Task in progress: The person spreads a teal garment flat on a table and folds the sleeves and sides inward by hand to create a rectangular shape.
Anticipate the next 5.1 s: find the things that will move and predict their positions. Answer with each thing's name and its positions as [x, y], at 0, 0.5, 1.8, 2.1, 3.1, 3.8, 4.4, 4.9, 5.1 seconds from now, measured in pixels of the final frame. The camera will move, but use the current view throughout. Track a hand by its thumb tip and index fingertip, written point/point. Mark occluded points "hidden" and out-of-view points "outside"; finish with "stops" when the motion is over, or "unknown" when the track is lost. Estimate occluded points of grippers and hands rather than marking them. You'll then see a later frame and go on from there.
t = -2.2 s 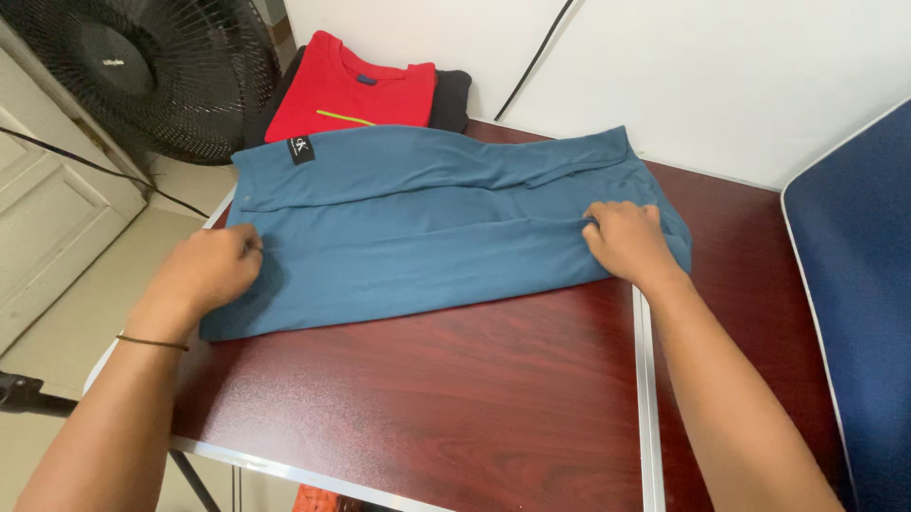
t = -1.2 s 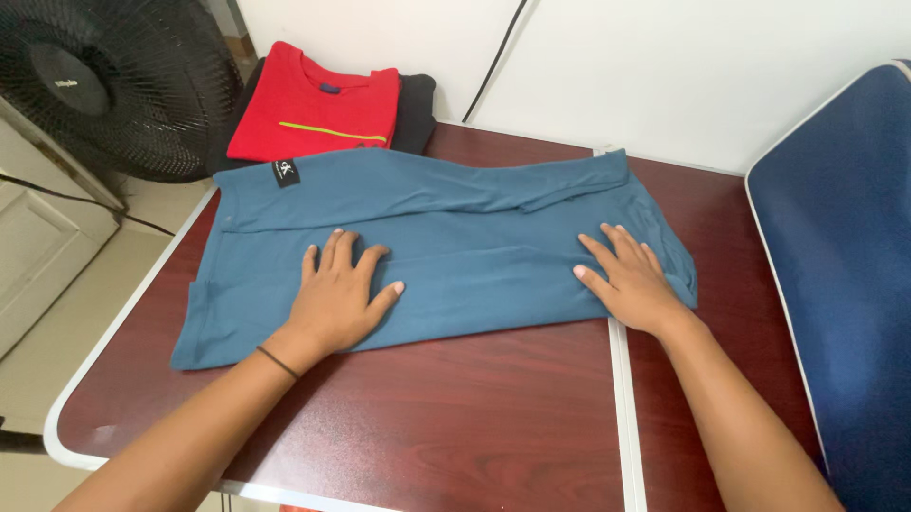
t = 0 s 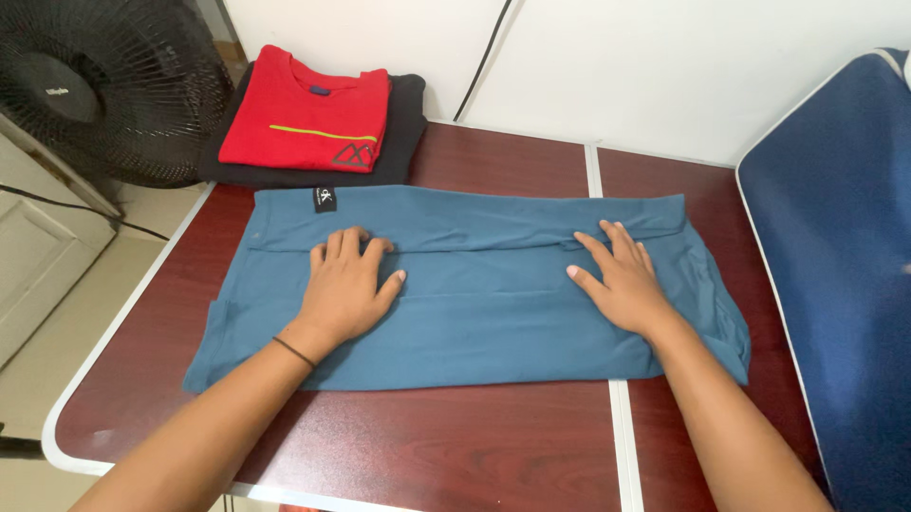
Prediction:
teal shirt: [477, 284] [477, 295] [475, 306] stops
left hand: [400, 278]/[387, 248] [349, 265]/[355, 248] [311, 242]/[319, 236] [309, 257]/[320, 255] [284, 247]/[289, 243] [457, 267]/[458, 226] [341, 257]/[318, 213] [331, 250]/[310, 218] [431, 290]/[425, 258]
right hand: [572, 272]/[578, 236] [619, 261]/[606, 234] [667, 251]/[642, 234] [659, 265]/[640, 253] [540, 285]/[529, 269] [492, 260]/[485, 229] [601, 249]/[620, 217] [625, 249]/[649, 221] [575, 262]/[596, 237]

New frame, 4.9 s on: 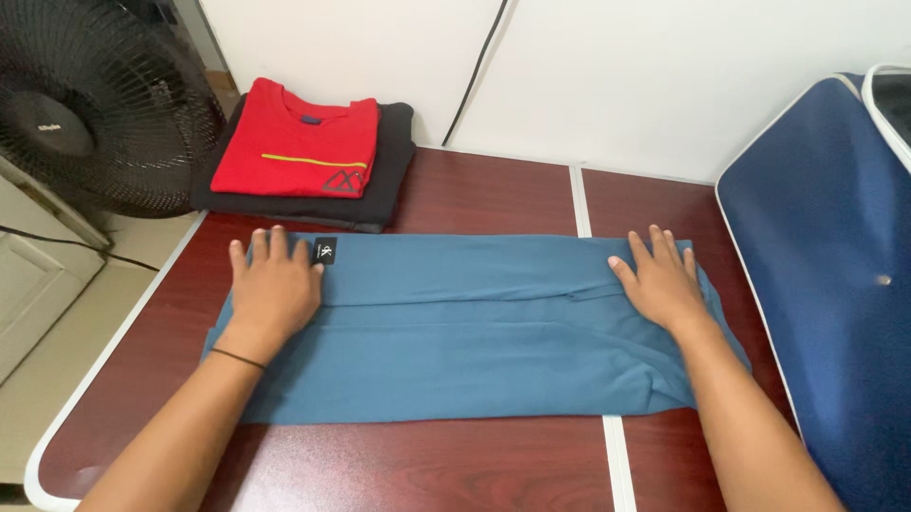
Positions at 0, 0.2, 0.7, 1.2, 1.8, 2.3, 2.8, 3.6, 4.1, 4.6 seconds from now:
teal shirt: [470, 323] [472, 322] [484, 300] [510, 283] [511, 268] [507, 266] [505, 268] [516, 260] stops
left hand: [326, 268]/[305, 237] [425, 305]/[419, 274] [455, 315]/[453, 267] [473, 295]/[476, 255] [458, 295]/[462, 250] [466, 293]/[463, 246] [461, 298]/[460, 255] [339, 249]/[309, 241] [335, 263]/[318, 251] [329, 257]/[318, 247]
right hand: [613, 260]/[635, 232] [565, 274]/[585, 249] [534, 270]/[546, 235] [569, 231]/[582, 208] [567, 223]/[581, 199] [571, 214]/[581, 194] [535, 233]/[554, 211] [454, 273]/[458, 264] [339, 380]/[380, 318] [370, 348]/[360, 326]

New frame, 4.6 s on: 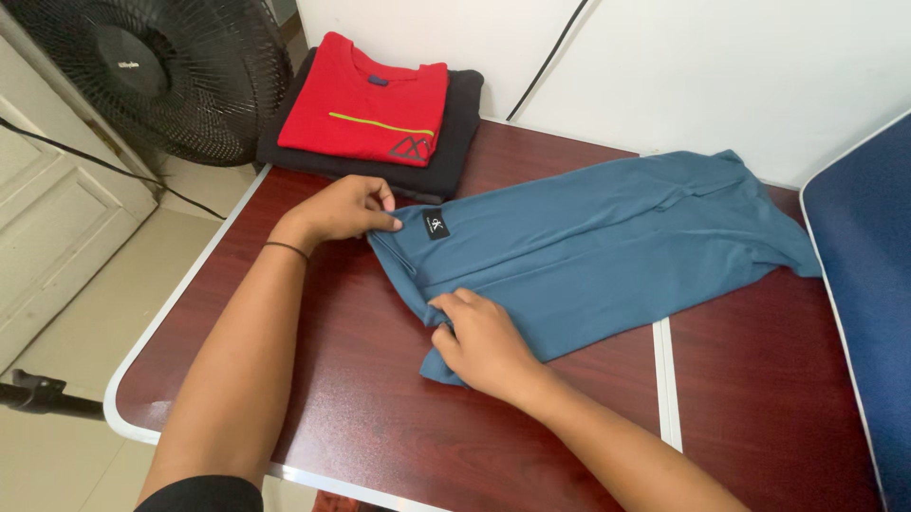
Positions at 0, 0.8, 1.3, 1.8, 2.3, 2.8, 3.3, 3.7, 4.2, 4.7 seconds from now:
teal shirt: [587, 252] [597, 262] [620, 259] [626, 256] [631, 253] [637, 247] [638, 245] [644, 247] [617, 252] [620, 247]
left hand: [397, 228]/[387, 217] [413, 188]/[430, 187] [472, 217]/[506, 178] [547, 187]/[546, 184] [569, 176]/[568, 177] [591, 178]/[586, 177] [597, 171]/[599, 158] [588, 202]/[590, 178] [549, 223]/[543, 205] [541, 274]/[554, 243]
right hand: [441, 325]/[431, 301] [485, 313]/[453, 277] [545, 284]/[537, 263] [606, 275]/[594, 249] [627, 269]/[612, 244] [646, 263]/[635, 239] [658, 262]/[674, 232] [667, 263]/[685, 237] [652, 263]/[652, 236] [568, 296]/[583, 263]

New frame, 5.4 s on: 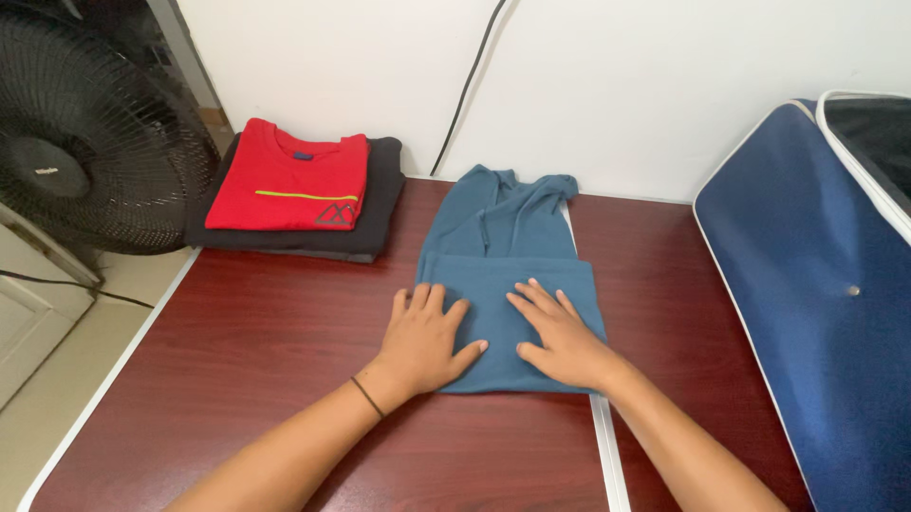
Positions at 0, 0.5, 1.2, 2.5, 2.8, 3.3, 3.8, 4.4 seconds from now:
teal shirt: [504, 280] [517, 292] [519, 293] [527, 319] [523, 309] [521, 305] stops
left hand: [480, 350]/[461, 310] [502, 374]/[488, 313] [472, 281]/[451, 247] [576, 217]/[561, 201] [576, 208]/[561, 201] [550, 193]/[545, 184] [572, 185]/[567, 192] [582, 190]/[586, 173]
right hand: [520, 348]/[509, 296] [534, 351]/[549, 306] [549, 307]/[561, 275] [562, 279]/[584, 248] [565, 276]/[586, 245] stops

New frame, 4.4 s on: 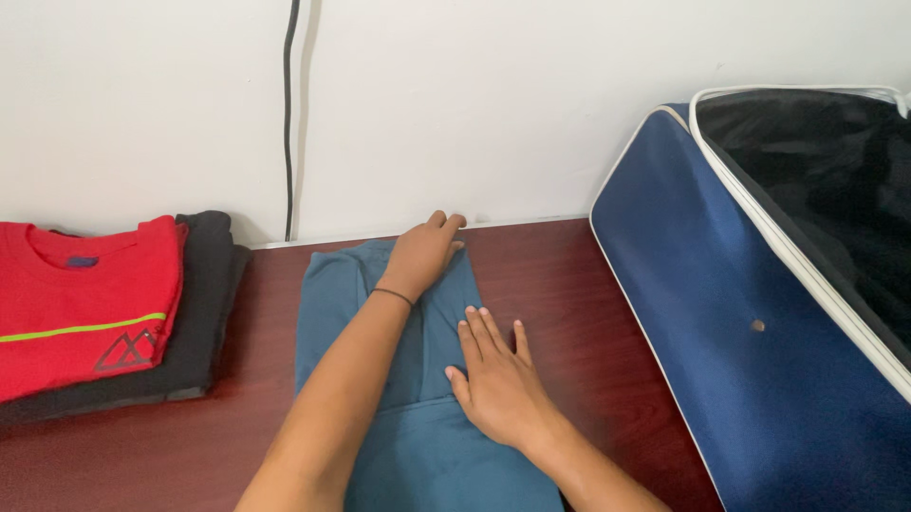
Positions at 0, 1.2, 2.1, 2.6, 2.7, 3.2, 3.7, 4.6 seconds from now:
teal shirt: [410, 405] [397, 390] [396, 419] [394, 413] [394, 415] [395, 414] [391, 365] [381, 380]
left hand: [459, 245]/[459, 225] [346, 307]/[329, 278] [305, 421]/[288, 408] [297, 412]/[288, 386] [300, 420]/[287, 387] [374, 483]/[356, 417] [368, 415]/[354, 363] outside/[347, 407]
right hand: [452, 370]/[466, 323] [424, 331]/[428, 286] [476, 380]/[472, 371] [468, 381]/[466, 358] [472, 383]/[468, 357] [407, 464]/[422, 401] [400, 406]/[414, 351] [417, 456]/[439, 382]

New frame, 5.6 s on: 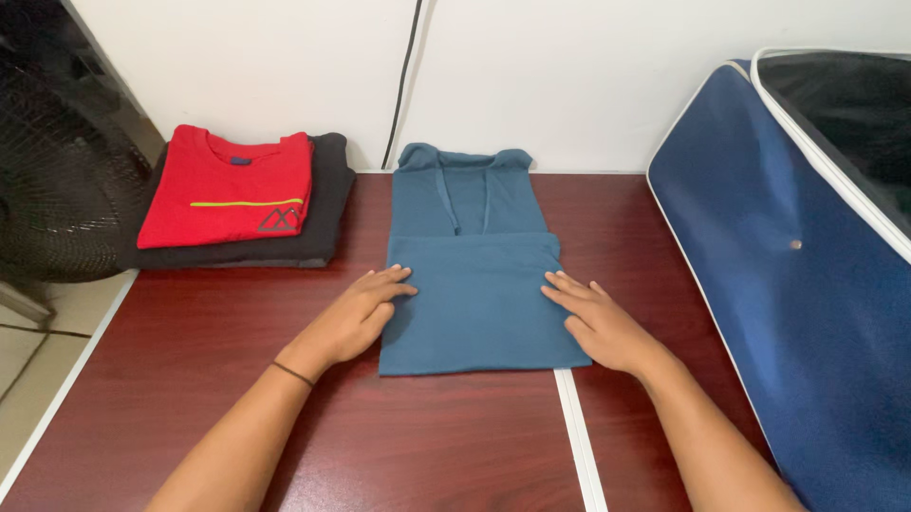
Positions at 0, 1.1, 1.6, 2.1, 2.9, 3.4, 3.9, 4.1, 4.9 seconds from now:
teal shirt: [474, 260] [473, 256] [475, 261] [474, 259] [476, 286] stops
left hand: [385, 309]/[411, 292] [393, 311]/[413, 294] [373, 309]/[414, 304] [462, 352]/[445, 289] [425, 309]/[403, 312] [517, 274]/[523, 253] [561, 270]/[561, 266] [565, 264]/[555, 261] [559, 257]/[553, 243]
right hand: [573, 318]/[542, 288] [568, 312]/[542, 288] [593, 301]/[554, 283] [489, 340]/[492, 293] [536, 326]/[542, 310] [561, 295]/[573, 299] [562, 302]/[574, 304] [563, 304]/[574, 307] [565, 304]/[576, 314]

